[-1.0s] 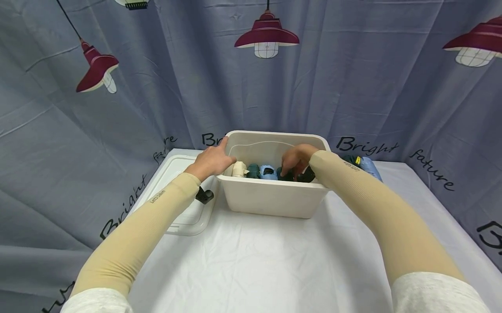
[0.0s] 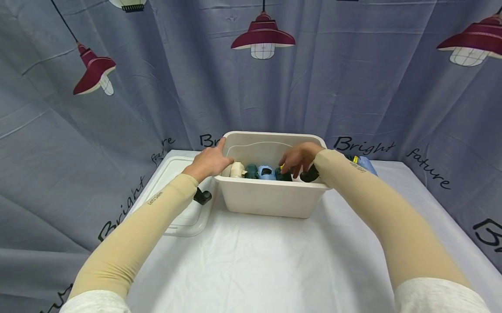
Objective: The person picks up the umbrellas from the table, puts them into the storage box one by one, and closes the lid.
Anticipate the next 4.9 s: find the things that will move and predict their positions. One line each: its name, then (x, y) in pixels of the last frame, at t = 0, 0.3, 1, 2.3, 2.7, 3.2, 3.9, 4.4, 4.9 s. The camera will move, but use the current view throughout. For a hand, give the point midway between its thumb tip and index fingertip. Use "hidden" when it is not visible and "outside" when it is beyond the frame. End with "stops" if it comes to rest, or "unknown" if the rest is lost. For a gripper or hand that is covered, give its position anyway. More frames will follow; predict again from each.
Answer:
right hand: (287, 168) (288, 165) (293, 153) (343, 135) (353, 138) (361, 142) (367, 148) (371, 155) (372, 164)

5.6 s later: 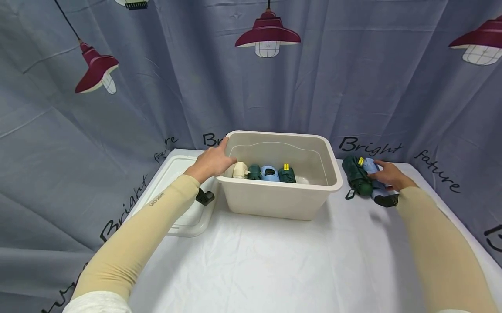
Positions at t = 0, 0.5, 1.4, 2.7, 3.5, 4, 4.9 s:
light blue folded umbrella: (375, 176) (375, 177) (384, 176) (373, 158) (366, 154) (358, 152) (341, 153)
right hand: (380, 169) (381, 170) (391, 165) (381, 146) (372, 140) (364, 138) (343, 139)

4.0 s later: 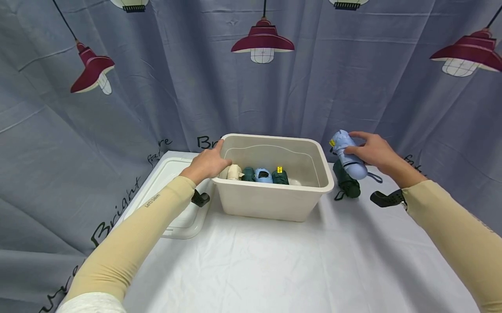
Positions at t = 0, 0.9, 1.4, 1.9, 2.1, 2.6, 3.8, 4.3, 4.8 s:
light blue folded umbrella: (348, 155) (333, 155) (323, 155) (315, 158) (312, 158) (305, 161) (298, 170) (297, 174) (297, 178)
right hand: (354, 142) (334, 142) (322, 143) (313, 147) (310, 148) (301, 152) (295, 167) (296, 173) (298, 179)

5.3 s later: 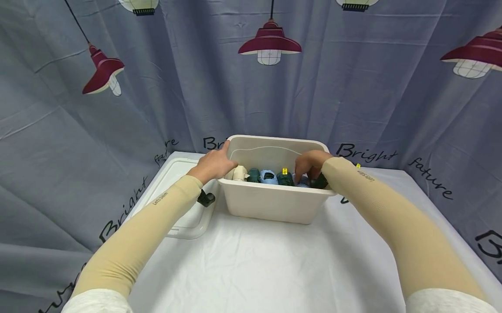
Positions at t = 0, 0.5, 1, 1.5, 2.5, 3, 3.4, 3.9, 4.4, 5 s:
right hand: (302, 181) (299, 169) (302, 159) (311, 154) (334, 151) (346, 149) (351, 149) (358, 151) (359, 156) (359, 161)

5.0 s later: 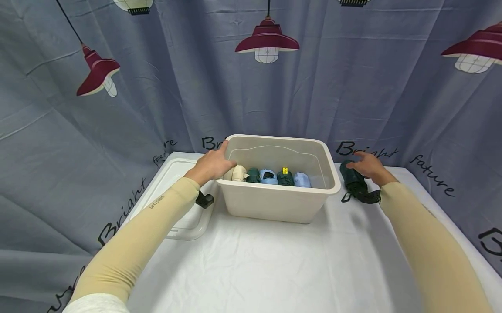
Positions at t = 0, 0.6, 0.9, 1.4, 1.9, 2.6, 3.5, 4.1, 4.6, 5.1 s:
dark green folded umbrella: (354, 180) (352, 179) (353, 181) (352, 181) (353, 182) (352, 175) (350, 163) (344, 157) (342, 155) (337, 152)
right hand: (359, 160) (359, 165) (358, 167) (358, 169) (359, 170) (358, 160) (355, 147) (348, 140) (344, 137) (340, 132)

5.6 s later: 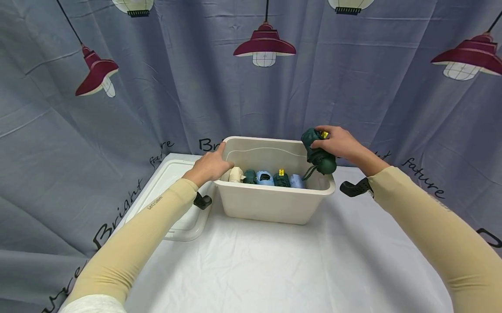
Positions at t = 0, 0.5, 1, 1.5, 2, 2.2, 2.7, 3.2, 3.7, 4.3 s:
dark green folded umbrella: (318, 151) (305, 156) (295, 161) (289, 166) (284, 172) (283, 173) (280, 176) stops
right hand: (320, 136) (304, 143) (293, 150) (286, 156) (280, 163) (279, 168) (277, 172) (276, 173) (279, 168) (283, 167)

